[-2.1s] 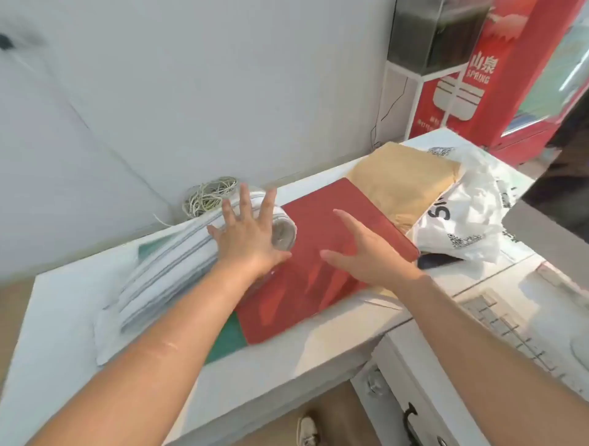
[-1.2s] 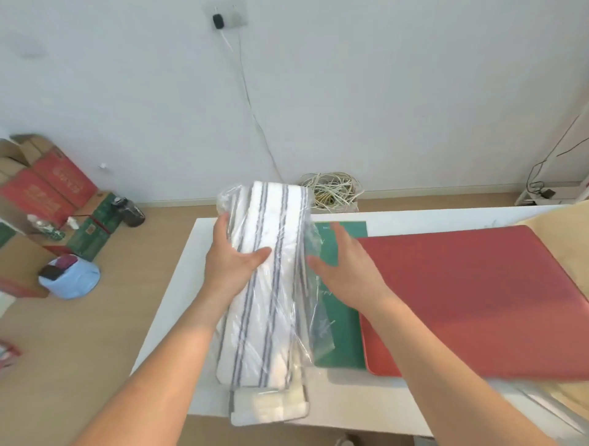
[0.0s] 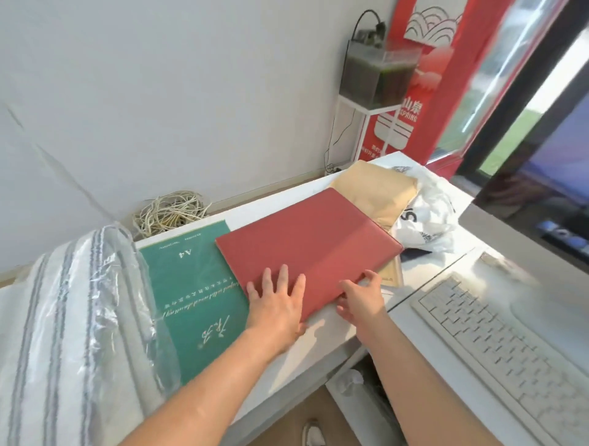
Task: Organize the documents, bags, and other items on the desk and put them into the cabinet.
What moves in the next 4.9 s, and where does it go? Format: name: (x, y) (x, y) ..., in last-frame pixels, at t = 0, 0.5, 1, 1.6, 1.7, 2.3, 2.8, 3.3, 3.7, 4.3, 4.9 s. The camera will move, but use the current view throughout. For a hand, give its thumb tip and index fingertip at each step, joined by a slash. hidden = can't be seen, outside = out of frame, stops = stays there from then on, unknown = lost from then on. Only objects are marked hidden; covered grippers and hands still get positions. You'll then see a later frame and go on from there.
red folder: (308, 250) (341, 192) (311, 258) (323, 248) (323, 245) (283, 300) (282, 313) (266, 331) (250, 344) stops
green-backed avocado price sign: (198, 299) (198, 299) (198, 299) (212, 270) (205, 248) (269, 231) (268, 253) (242, 269) (235, 264) stops
brown paper envelope: (377, 190) (377, 190) (377, 190) (377, 190) (377, 190) (377, 190) (377, 190) (377, 190) (377, 190) (375, 174) (350, 230)
left hand: (305, 317)/(299, 269) (309, 245)/(313, 227) (250, 262)/(247, 235) (222, 214)/(207, 200) (215, 184)/(204, 173) (275, 269)/(283, 270) (258, 294)/(223, 274) (250, 328)/(211, 299) (352, 242)/(354, 225) (357, 186)/(366, 176) (380, 274)/(372, 256)
right hand: (338, 281)/(361, 268) (339, 197)/(340, 191) (337, 231)/(328, 219) (334, 235)/(351, 220) (333, 233)/(352, 221) (322, 211)/(317, 222) (313, 249)/(302, 221) (286, 260)/(271, 233) (378, 242)/(380, 219) (419, 227)/(413, 219) (381, 228)/(390, 233)

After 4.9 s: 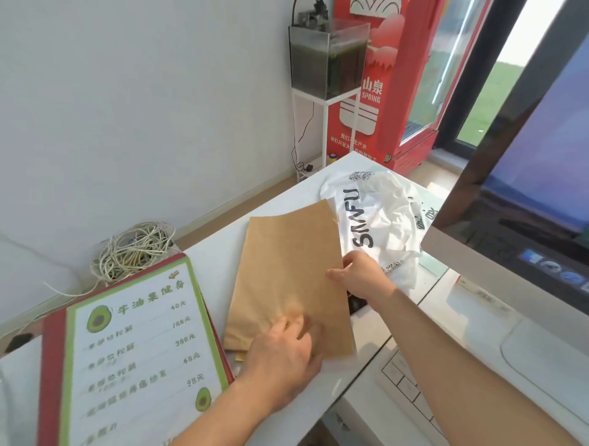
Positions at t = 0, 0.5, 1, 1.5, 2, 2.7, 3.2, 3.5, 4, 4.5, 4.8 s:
brown paper envelope: (290, 280) (274, 250) (137, 363) (129, 377) (114, 393) (220, 410) stops
yellow booklet with white papers: (241, 355) (330, 355) outside outside outside hidden hidden hidden hidden hidden hidden
white SANFU plastic bag: (375, 221) (375, 221) (375, 221) (375, 221) (375, 221) (375, 221) (301, 213) (148, 339) (132, 387) (130, 370) (129, 390)
dark pouch with clear window: (356, 303) (356, 303) (356, 303) (356, 303) (356, 303) (356, 303) (266, 289) (193, 277) (223, 294) (284, 230) (165, 270)
left hand: (325, 348)/(318, 313) (234, 285)/(191, 245) (75, 410)/(61, 349) outside/(99, 396) outside/(104, 415) (308, 313)/(312, 299) (273, 241)/(283, 202) (108, 404)/(92, 349) (118, 442)/(94, 384) (166, 410)/(130, 364) (79, 417)/(88, 378)
right hand: (327, 272)/(339, 276) (323, 232)/(298, 208) (203, 328)/(206, 304) (211, 357)/(203, 308) outside/(171, 372) (346, 293)/(350, 282) (339, 261)/(344, 238) (202, 333)/(222, 273) (240, 314)/(247, 257) (313, 214)/(314, 217) (196, 227)/(183, 231)

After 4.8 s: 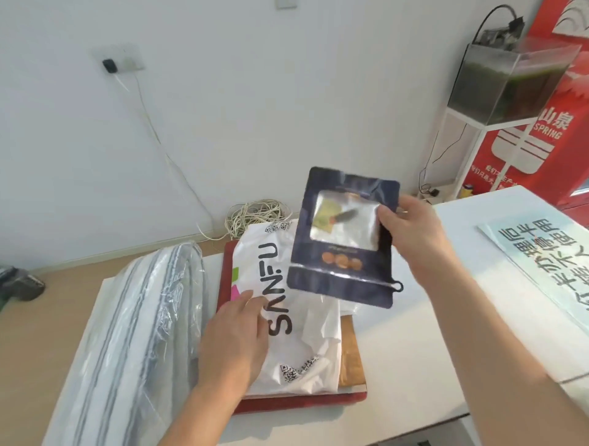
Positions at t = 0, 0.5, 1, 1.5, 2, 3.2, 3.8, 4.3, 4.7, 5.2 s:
striped cloths in clear plastic bag: (138, 340) (138, 340) (119, 360) (131, 340) stops
red folder: (294, 401) (294, 401) (294, 401) (275, 392) outside outside outside outside (275, 444) (280, 420)
brown paper envelope: (350, 359) (350, 359) (350, 359) (249, 378) outside outside outside outside (293, 441) (340, 396)
white SANFU plastic bag: (290, 313) (283, 308) (283, 308) (270, 306) (283, 391) outside outside (294, 414) (294, 389) (297, 380)
dark pouch with clear window: (345, 235) (279, 300) (274, 303) (270, 303) (280, 385) outside outside (293, 393) (291, 381) (296, 376)
left hand: (263, 313)/(269, 291) (225, 337)/(218, 306) (129, 406)/(109, 360) (238, 368)/(220, 326) outside/(211, 374) outside outside (276, 432)/(256, 414) outside/(264, 413) (280, 443)/(271, 397)
right hand: (379, 209)/(370, 209) (280, 298)/(287, 256) (129, 394)/(151, 345) (319, 339)/(348, 331) (327, 445)/outside outside outside (330, 402)/(349, 399) (340, 413)/(340, 419) (343, 430)/(338, 422)

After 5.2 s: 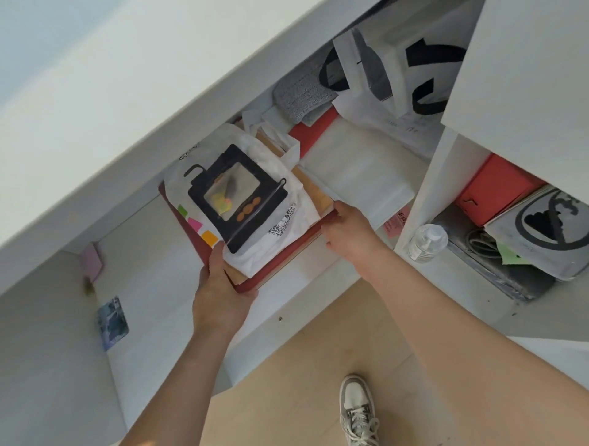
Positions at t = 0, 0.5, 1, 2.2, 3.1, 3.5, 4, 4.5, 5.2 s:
striped cloths in clear plastic bag: outside outside outside outside hidden (79, 440) (121, 321) (110, 309) (121, 359)
red folder: (258, 271) (206, 256) (228, 282) stops
brown paper envelope: (313, 198) (311, 194) (235, 272) stops
white SANFU plastic bag: (241, 200) (239, 198) (251, 231) stops
left hand: (256, 287)/(218, 241) (270, 273)/(284, 234) unknown
right hand: (330, 227)/(319, 221) (321, 244)/(317, 219) unknown

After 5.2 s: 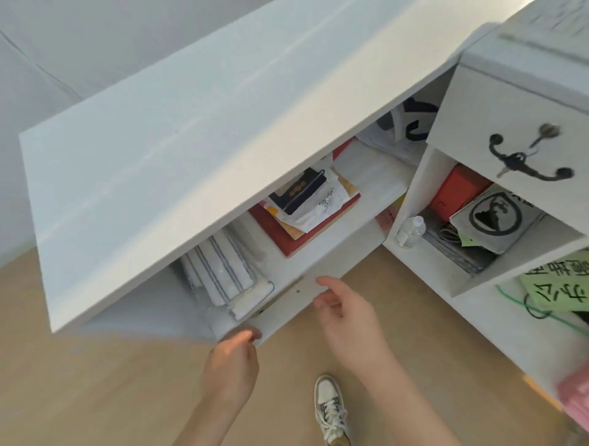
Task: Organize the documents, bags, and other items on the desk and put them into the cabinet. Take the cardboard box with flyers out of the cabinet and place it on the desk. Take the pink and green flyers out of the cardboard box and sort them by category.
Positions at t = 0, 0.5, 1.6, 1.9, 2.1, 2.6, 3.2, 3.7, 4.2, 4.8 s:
open cardboard box: hidden (296, 315) (274, 292) (294, 317) (317, 337) outside hidden (168, 60) outside outside
stack of pink and green flyers: hidden (294, 310) (266, 286) (295, 316) (319, 338) outside hidden (199, 89) (305, 8) outside
left hand: (244, 343)/(260, 329) (305, 369)/(312, 341) (256, 308)/(257, 301) (286, 365)/(295, 355) (306, 389)/(298, 363) outside unknown
right hand: (323, 301)/(313, 274) (340, 373)/(347, 328) (305, 319)/(313, 302) (324, 311)/(333, 310) (365, 355)/(365, 345) outside unknown

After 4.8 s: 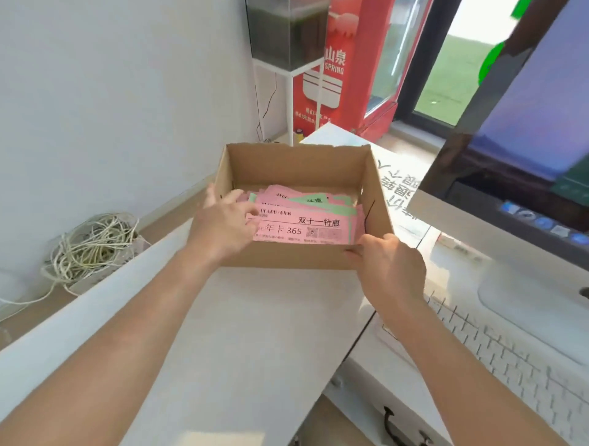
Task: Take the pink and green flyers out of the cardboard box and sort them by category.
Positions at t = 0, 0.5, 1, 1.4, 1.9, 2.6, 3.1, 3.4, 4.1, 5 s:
stack of pink and green flyers: (299, 219) (303, 226) (299, 227) (298, 194) (176, 305) (155, 404) (161, 404) (150, 417) (154, 417) (147, 423)
left hand: (255, 214)/(259, 205) (288, 236)/(299, 187) (291, 220)/(293, 190) (281, 178)/(286, 170) (135, 323)/(150, 270) outside/(184, 426) outside/(159, 433) outside/(133, 419) outside/(145, 431) outside
right hand: (349, 245)/(365, 251) (314, 227)/(319, 180) (313, 222)/(312, 188) (329, 170)/(316, 150) (252, 270)/(218, 203) (224, 423)/(216, 384) (232, 389)/(216, 350) (222, 384)/(207, 352) (215, 380)/(203, 368) (213, 382)/(208, 369)

